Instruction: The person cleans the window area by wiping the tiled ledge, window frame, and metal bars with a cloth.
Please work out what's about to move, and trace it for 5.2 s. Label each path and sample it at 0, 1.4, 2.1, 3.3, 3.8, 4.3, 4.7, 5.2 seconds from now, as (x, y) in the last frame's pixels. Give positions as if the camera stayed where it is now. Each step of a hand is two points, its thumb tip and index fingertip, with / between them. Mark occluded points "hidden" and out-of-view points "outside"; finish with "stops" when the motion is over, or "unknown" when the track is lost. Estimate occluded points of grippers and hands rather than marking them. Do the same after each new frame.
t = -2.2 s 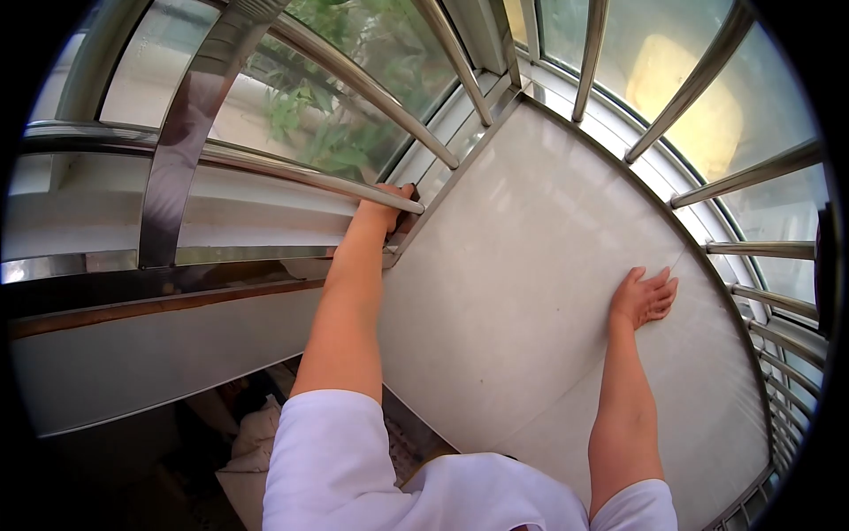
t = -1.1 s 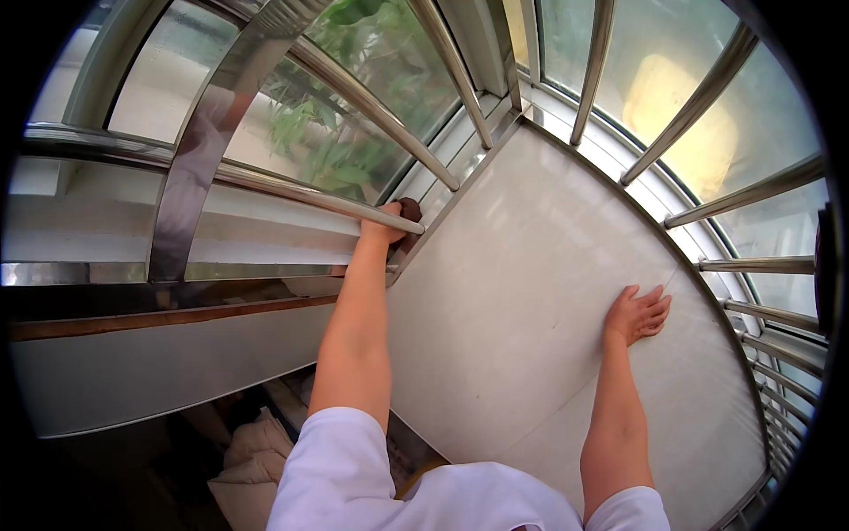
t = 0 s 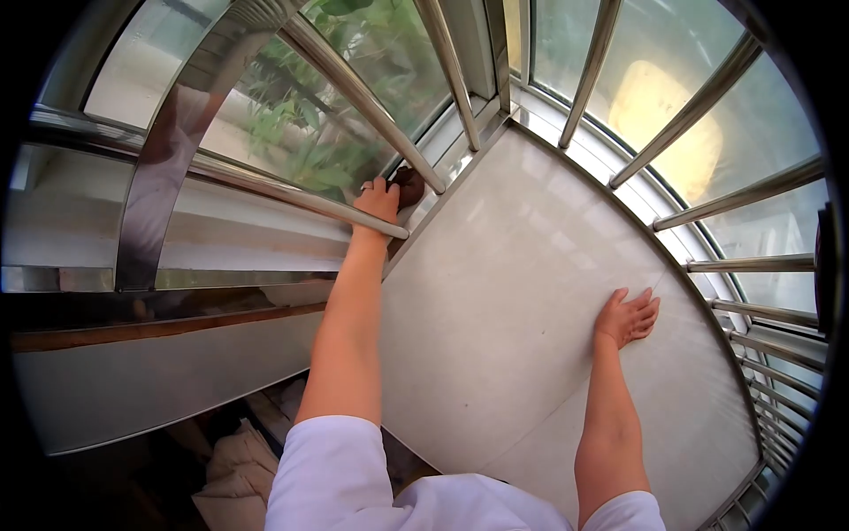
brown cleaning cloth: (407, 186) (521, 184) (504, 362) (399, 324) (540, 485) (559, 529) (561, 505) (523, 365)
left hand: (389, 201)/(391, 192) (511, 198)/(510, 170) (497, 362)/(516, 359) (398, 340)/(404, 327) (520, 480)/(536, 479) (538, 530)/outside (547, 505)/(558, 497) (536, 374)/(533, 356)
right hand: (625, 290)/(651, 289) (624, 290)/(651, 289) (624, 288)/(650, 288) (575, 505)/(592, 498) outside/(582, 525) outside outside (622, 511)/(633, 518)

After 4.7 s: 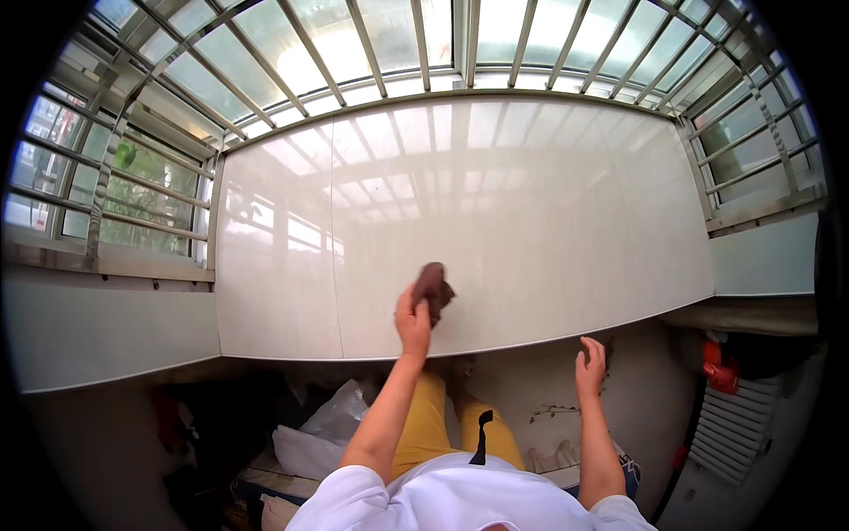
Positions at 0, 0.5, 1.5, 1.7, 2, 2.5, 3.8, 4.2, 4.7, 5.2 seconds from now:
brown cleaning cloth: (432, 291) (294, 243) (631, 353) (596, 268) (448, 160) (399, 100) (399, 102) (443, 90) (442, 80) (486, 85)
left hand: (418, 303)/(414, 286) (311, 238)/(300, 230) (624, 335)/(631, 325) (596, 263)/(594, 252) (458, 153)/(444, 144) (424, 101)/(415, 86) (410, 108)/(398, 95) (452, 98)/(449, 79) (457, 82)/(454, 72) (502, 84)/(488, 69)
right hand: (580, 353)/(583, 338) (565, 265)/(587, 256) (643, 238)/(644, 227) (621, 192)/(625, 183) (589, 164)/(603, 153) stops

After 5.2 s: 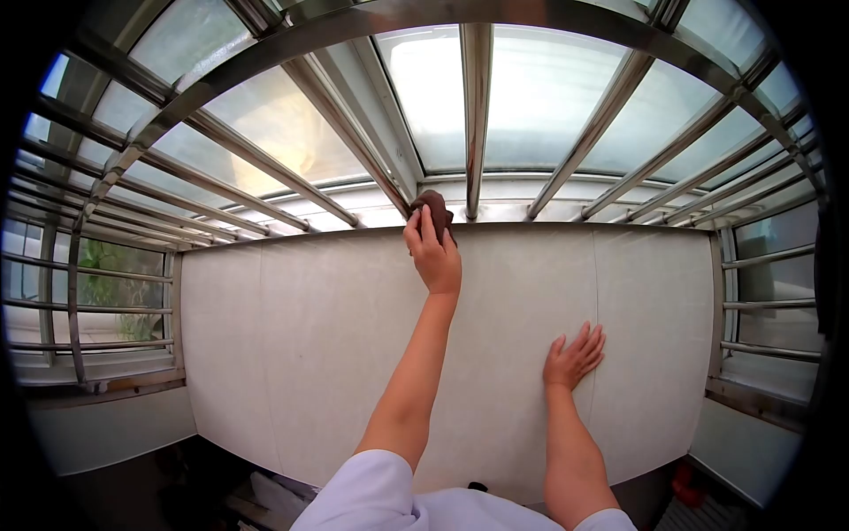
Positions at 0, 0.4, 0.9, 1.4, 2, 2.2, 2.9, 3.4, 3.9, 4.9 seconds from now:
brown cleaning cloth: (432, 214) (441, 210) (441, 210) (435, 212) (435, 201) (432, 202) (456, 191) (440, 199) (467, 185) (442, 197)
left hand: (446, 229)/(425, 206) (370, 289)/(338, 281) unknown
right hand: (563, 339)/(590, 323) (563, 339)/(590, 323) (515, 325)/(509, 310) (437, 196)/(430, 187) (431, 196)/(421, 190) (433, 203)/(423, 206) (441, 212)/(449, 208) (426, 210)/(421, 200) (446, 215)/(449, 205) (443, 173)/(439, 172)

